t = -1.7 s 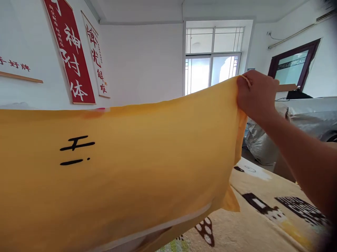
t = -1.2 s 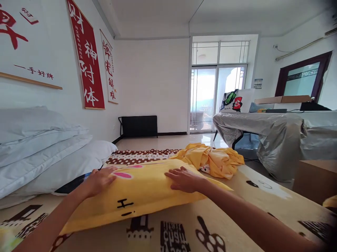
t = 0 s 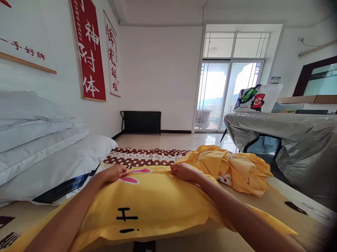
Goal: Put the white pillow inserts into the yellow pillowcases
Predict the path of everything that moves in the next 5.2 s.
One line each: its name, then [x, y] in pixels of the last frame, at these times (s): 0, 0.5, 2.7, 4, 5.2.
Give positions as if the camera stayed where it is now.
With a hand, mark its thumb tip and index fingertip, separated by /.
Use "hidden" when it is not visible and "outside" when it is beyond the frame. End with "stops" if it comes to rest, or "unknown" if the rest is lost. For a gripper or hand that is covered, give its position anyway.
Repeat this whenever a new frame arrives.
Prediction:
pillow in yellow "Hi" pillowcase: [150, 203] [151, 223] [179, 222] [168, 238] [168, 230]
left hand: [127, 174]/[120, 177] [120, 182]/[121, 184] outside outside/[246, 238] [221, 233]/[227, 215]
right hand: [174, 172]/[175, 175] [178, 184]/[177, 187] [250, 232]/[233, 221] [242, 213]/[233, 213] [244, 211]/[229, 200]

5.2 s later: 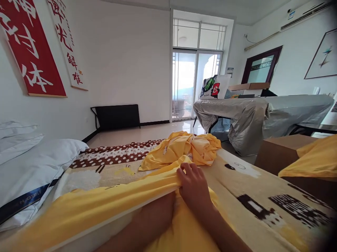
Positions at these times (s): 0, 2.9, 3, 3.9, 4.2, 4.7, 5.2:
pillow in yellow "Hi" pillowcase: [126, 213] [122, 233] [123, 234] [130, 226] [127, 227] [125, 228] [124, 229]
right hand: [185, 180]/[177, 175] [192, 180]/[183, 167] [193, 180]/[185, 170] [185, 177]/[182, 171] [188, 178]/[181, 170] [190, 181]/[180, 169] [192, 183]/[186, 182]

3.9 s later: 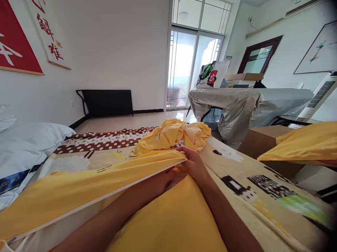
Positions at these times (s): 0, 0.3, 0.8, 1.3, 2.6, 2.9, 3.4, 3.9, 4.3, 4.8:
pillow in yellow "Hi" pillowcase: [118, 206] [116, 208] [114, 209] [113, 210] [111, 212] [112, 211] [113, 214] [111, 216] [110, 217] [107, 218]
left hand: [178, 186]/[178, 180] [175, 182]/[185, 175] [175, 182]/[182, 172] [177, 187]/[182, 168] [177, 188]/[182, 167] [177, 189]/[182, 170] [173, 176]/[178, 163] [168, 168]/[172, 155] [175, 172]/[180, 157] [173, 177]/[180, 171]
right hand: [177, 161]/[174, 155] [179, 161]/[173, 154] [182, 164]/[172, 153] [183, 166]/[177, 165] [177, 166]/[171, 166] [180, 164]/[174, 162] [182, 163]/[174, 154] [182, 163]/[174, 153] [181, 163]/[175, 155] [175, 168]/[168, 165]

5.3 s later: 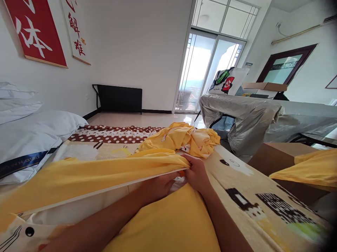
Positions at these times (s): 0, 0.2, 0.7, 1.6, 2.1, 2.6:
pillow in yellow "Hi" pillowcase: [113, 204] [113, 203] [113, 204] [118, 204] [121, 203] [121, 204]
left hand: [175, 179]/[186, 172] [177, 178]/[186, 168] [178, 172]/[179, 161] [176, 170]/[180, 166] [177, 167]/[180, 162] unknown

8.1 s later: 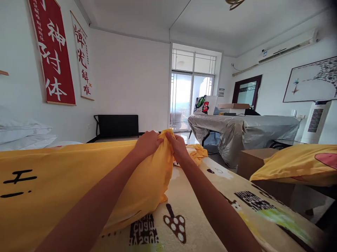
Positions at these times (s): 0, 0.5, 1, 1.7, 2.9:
pillow in yellow "Hi" pillowcase: [79, 188] [107, 177] [96, 173] [92, 176] [100, 180]
left hand: [163, 138]/[158, 141] [170, 139]/[159, 144] [153, 120]/[143, 123] [153, 115]/[144, 118] [176, 135]/[162, 139]
right hand: [166, 132]/[164, 137] [168, 164]/[162, 160] [157, 185]/[151, 182] [157, 181]/[157, 183] [155, 174]/[156, 173]

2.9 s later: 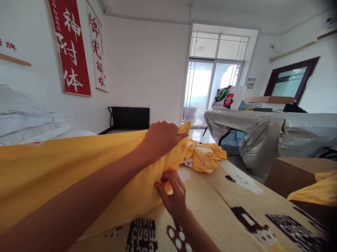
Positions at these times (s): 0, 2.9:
pillow in yellow "Hi" pillowcase: [84, 185] [86, 174]
left hand: [190, 133]/[170, 137] [110, 128]/[97, 136]
right hand: [157, 182]/[159, 181] [163, 182]/[164, 187]

